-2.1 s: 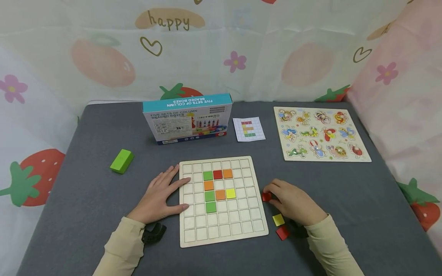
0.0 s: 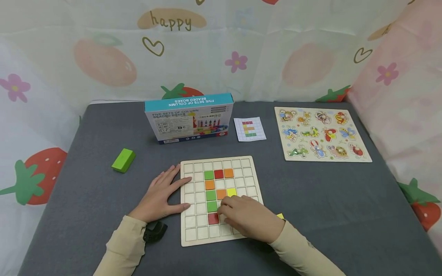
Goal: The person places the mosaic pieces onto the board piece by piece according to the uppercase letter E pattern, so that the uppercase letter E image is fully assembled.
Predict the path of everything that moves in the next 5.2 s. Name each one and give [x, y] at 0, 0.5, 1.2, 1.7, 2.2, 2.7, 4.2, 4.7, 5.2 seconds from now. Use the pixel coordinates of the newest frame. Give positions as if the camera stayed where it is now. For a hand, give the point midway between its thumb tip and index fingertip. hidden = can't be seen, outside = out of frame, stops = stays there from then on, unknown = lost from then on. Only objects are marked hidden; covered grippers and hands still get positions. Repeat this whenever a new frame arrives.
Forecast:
yellow square mosaic tile: [280, 216] [280, 216] [278, 217] [278, 210] [260, 204] [235, 214] [224, 217] stops
right hand: [219, 211] [264, 211] [269, 212] [270, 207] [256, 204] [234, 212] [229, 213] [267, 219] [270, 224]

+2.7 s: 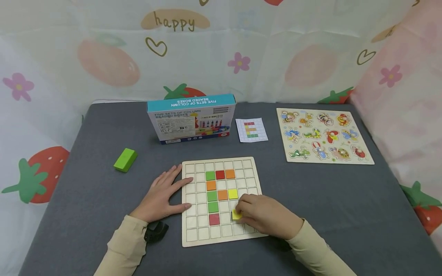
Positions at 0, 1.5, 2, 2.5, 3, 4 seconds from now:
yellow square mosaic tile: [237, 215] [225, 218] stops
red square mosaic tile: [284, 234] [284, 234] [284, 234] [283, 231] [282, 222] [241, 216]
right hand: [235, 212] [230, 214] [269, 220] [271, 225] [273, 219] [236, 214]

